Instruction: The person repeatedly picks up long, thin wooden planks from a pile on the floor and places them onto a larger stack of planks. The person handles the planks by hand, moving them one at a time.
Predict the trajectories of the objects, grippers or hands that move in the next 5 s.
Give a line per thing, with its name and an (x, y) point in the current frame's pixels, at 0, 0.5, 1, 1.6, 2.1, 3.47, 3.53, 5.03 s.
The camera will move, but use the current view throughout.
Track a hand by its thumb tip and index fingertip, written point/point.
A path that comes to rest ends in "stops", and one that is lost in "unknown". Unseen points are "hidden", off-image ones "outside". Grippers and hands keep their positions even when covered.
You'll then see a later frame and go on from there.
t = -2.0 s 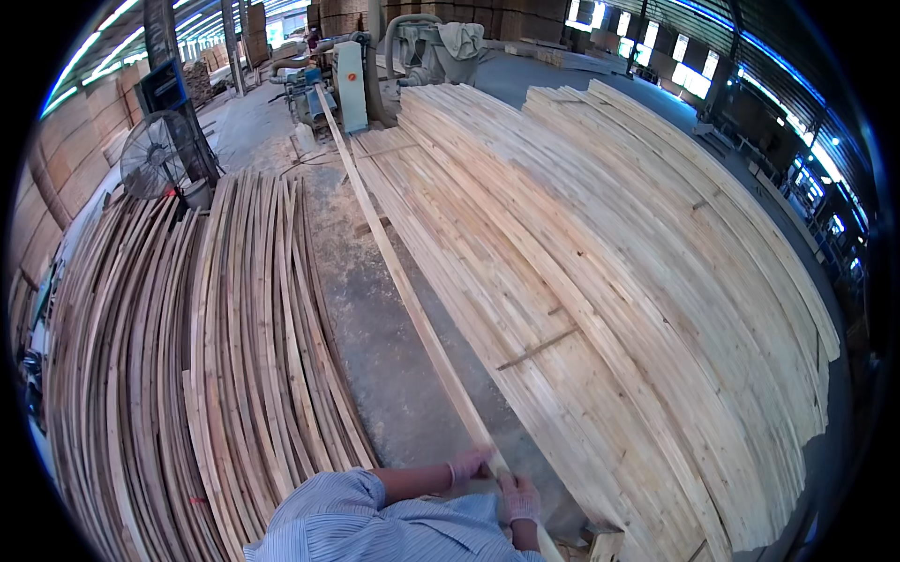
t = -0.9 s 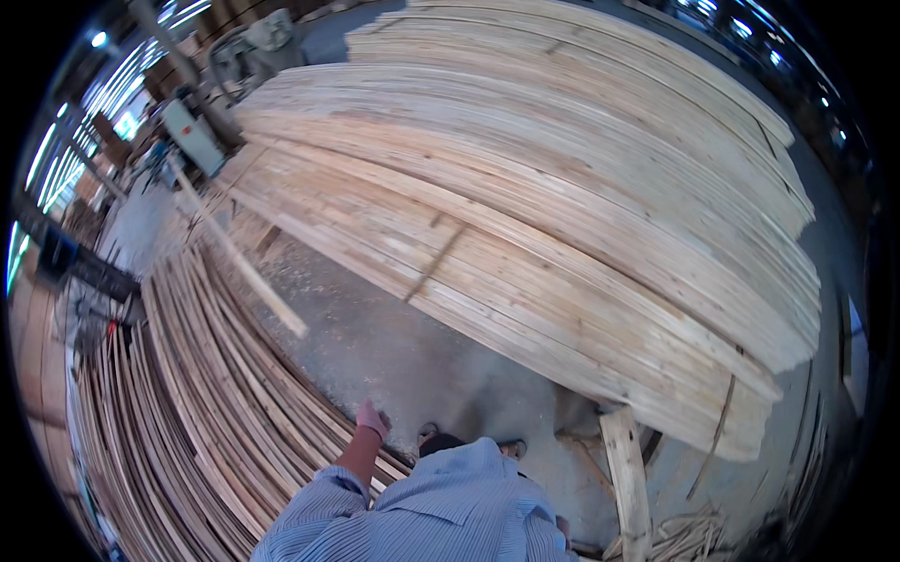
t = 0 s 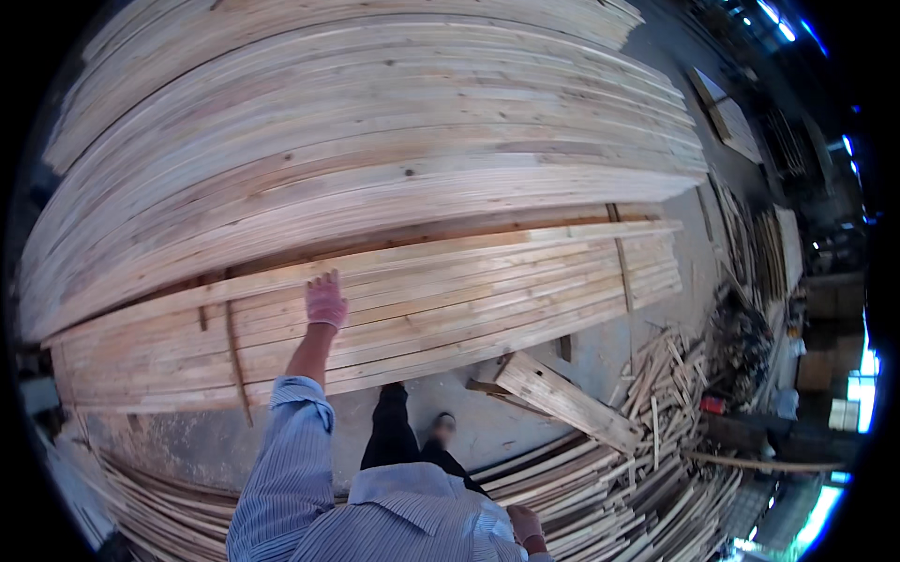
long thin wooden plank: (373, 259) (388, 253) (286, 429) (263, 480) (265, 538) outside outside outside
left hand: (345, 298)/(334, 271) (336, 273)/(334, 276) (375, 431)/(370, 428) (427, 466)/(419, 467) (377, 513)/(374, 509) (235, 536)/(243, 529) (236, 532)/(245, 526) (301, 512)/(277, 507)
right hand: (508, 511)/(509, 509) (491, 508)/(495, 504) (539, 440)/(559, 403) (563, 434)/(563, 421) (547, 455)/(545, 439) (455, 548)/(460, 529) (445, 552)/(450, 533) (517, 492)/(517, 488)

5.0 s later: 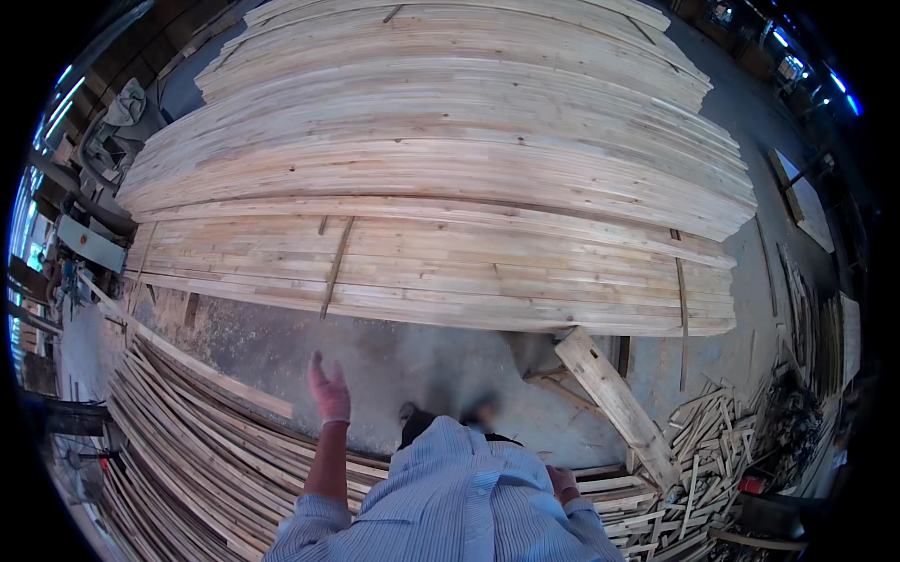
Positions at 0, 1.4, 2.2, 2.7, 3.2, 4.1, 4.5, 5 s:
long thin wooden plank: hidden (491, 212) (344, 331) (290, 385) (237, 410) (209, 415) (200, 410) (197, 401)
left hand: (336, 366)/(316, 354) (447, 220)/(445, 221) (472, 381)/(467, 380) (460, 412)/(454, 414) (351, 408)/(343, 401) (328, 404)/(345, 403) (289, 407)/(311, 397) (246, 384)/(263, 380)
right hand: (543, 473)/(544, 472) (518, 437)/(520, 444) (630, 429)/(634, 418) (592, 430)/(591, 422) (529, 441)/(530, 433) (497, 458)/(502, 443) (479, 459)/(488, 442) (451, 460)/(467, 443)

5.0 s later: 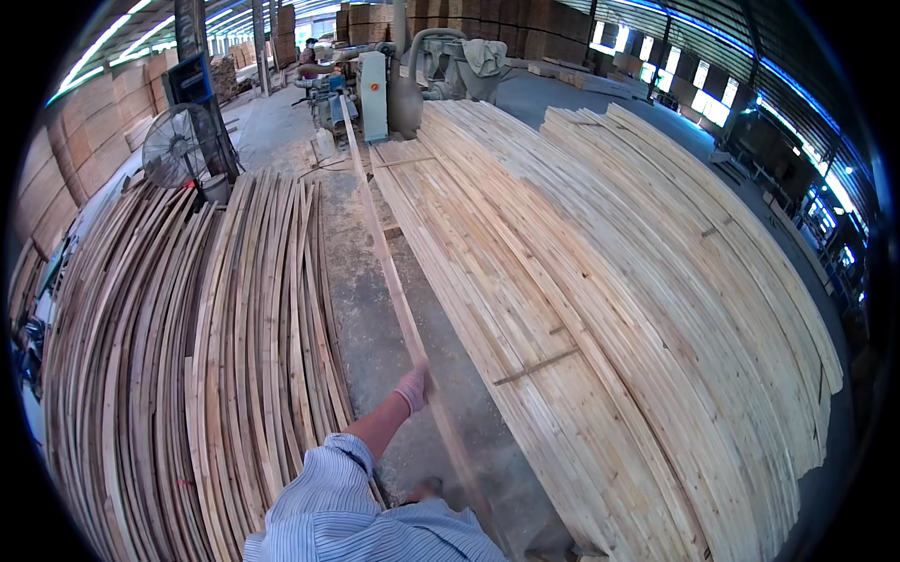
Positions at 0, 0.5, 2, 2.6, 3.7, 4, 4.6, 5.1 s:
long thin wooden plank: (412, 337) (442, 372) (439, 265) hidden hidden hidden hidden hidden
long thin wooden plank: hidden hidden hidden (651, 453) (555, 441) (518, 410) (508, 415) (507, 416)
left hand: (422, 360)/(432, 372) (472, 468)/(476, 471) (482, 452)/(477, 463) (603, 432)/(610, 419) (569, 480)/(564, 477) (558, 521)/(553, 517) (526, 468)/(530, 474) (524, 475)/(532, 482)
right hand: (495, 561)/(507, 560) (475, 487)/(489, 488) outside outside outside outside outside outside

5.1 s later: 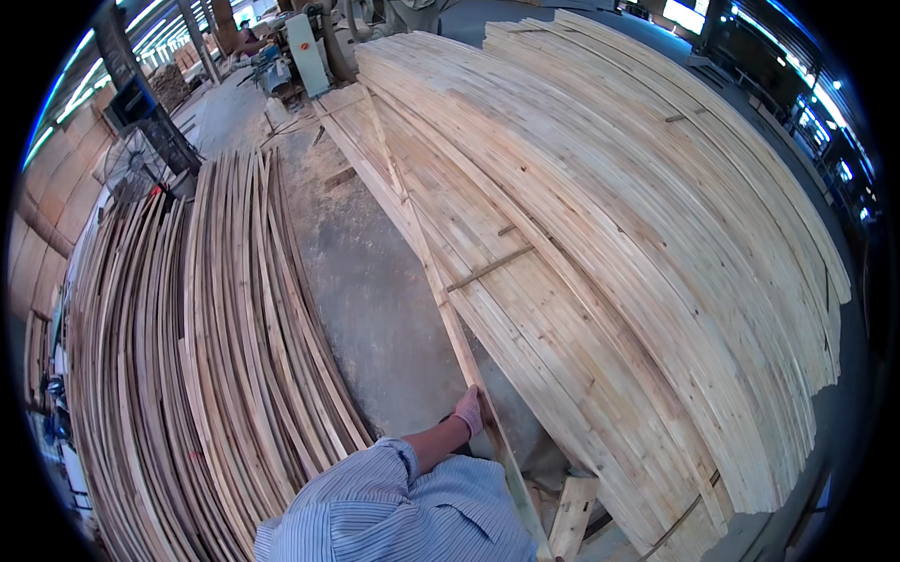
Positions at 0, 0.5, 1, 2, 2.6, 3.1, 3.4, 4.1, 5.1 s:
long thin wooden plank: (453, 323) (440, 299) (381, 286) (344, 271) (344, 254) (337, 259) (335, 251) (361, 277) (352, 266)
left hand: (475, 385)/(486, 392) (493, 404)/(502, 410) (439, 379)/(448, 384) (390, 371)/(406, 377) (365, 319)/(383, 326) (352, 313)/(375, 324) (342, 292)/(370, 304) (416, 401)/(421, 408) (385, 331)/(399, 344)
right hand: outside/(555, 559) (561, 560)/(569, 558) (529, 511)/(539, 503) (423, 465)/(438, 450) (463, 475)/(479, 466) (466, 479)/(480, 470) (467, 479)/(480, 470) (444, 448)/(456, 444) (430, 432)/(444, 427)

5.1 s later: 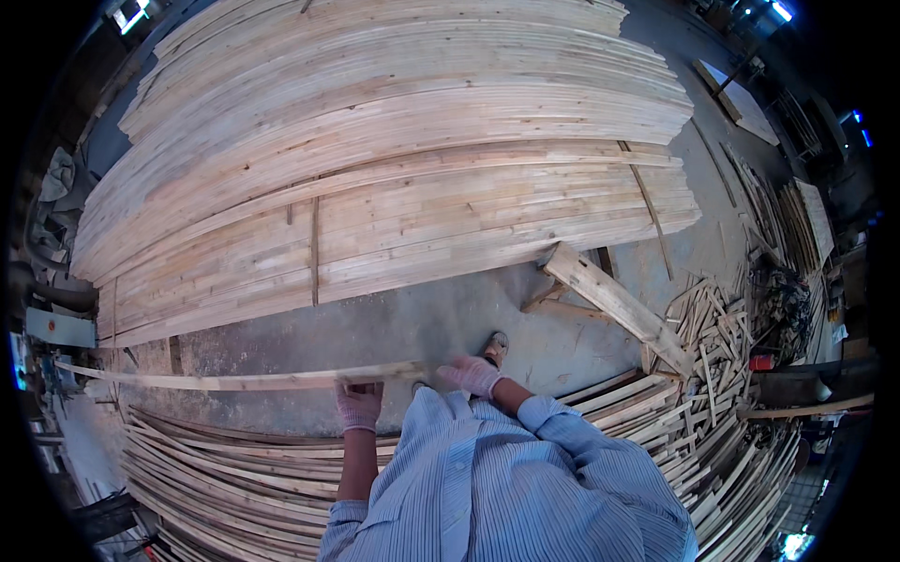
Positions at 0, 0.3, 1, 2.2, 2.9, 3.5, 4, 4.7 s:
long thin wooden plank: (253, 382) (209, 380) hidden hidden hidden hidden hidden hidden
long thin wooden plank: hidden hidden hidden (488, 196) (461, 257) (332, 289) (307, 298) (290, 363)
left hand: (328, 378)/(346, 370) (318, 385)/(332, 388) (430, 259)/(414, 253) (445, 232)/(442, 231) (386, 284)/(389, 283) (388, 305)/(396, 306) (410, 302)/(413, 305) (402, 326)/(411, 331)
right hand: (446, 375)/(446, 360) (540, 349)/(542, 349) (568, 359)/(565, 356) (552, 318)/(565, 317) (599, 315)/(599, 316) (601, 327)/(595, 325) (608, 311)/(606, 305) (532, 320)/(534, 311)

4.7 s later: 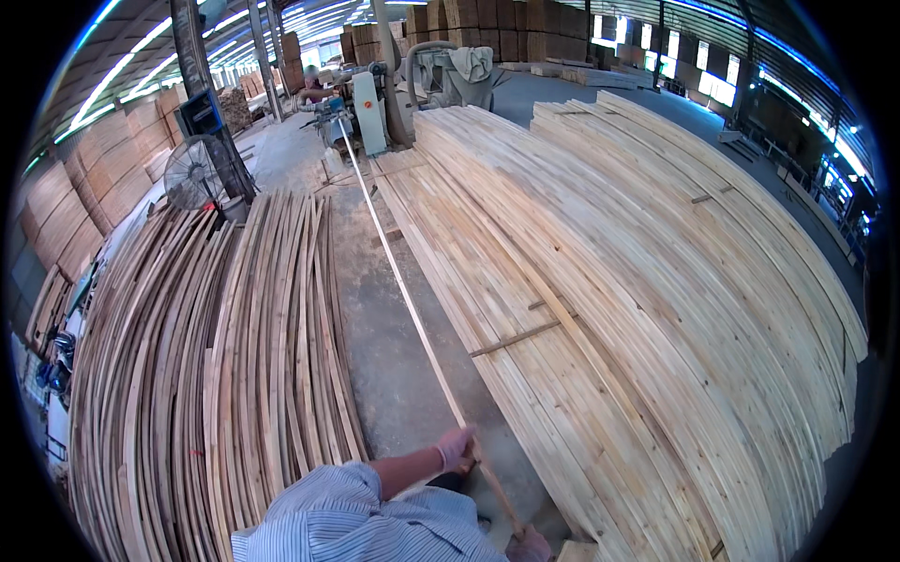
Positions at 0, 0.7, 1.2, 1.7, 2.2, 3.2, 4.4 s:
long thin wooden plank: (425, 341) (367, 301) (346, 282) (405, 391) (394, 345) (406, 228) hidden
long thin wooden plank: hidden hidden hidden hidden hidden (627, 389) (641, 456)
left hand: (475, 429)/(472, 438) (411, 366)/(419, 378) (395, 335)/(403, 345) (423, 422)/(430, 437) (411, 388)/(419, 381) (524, 424)/(528, 409) (600, 410)/(601, 408)
right hand: (510, 533)/(519, 533) outside outside (455, 485)/(466, 492) (431, 481)/(433, 478) outside (502, 545)/(493, 546)

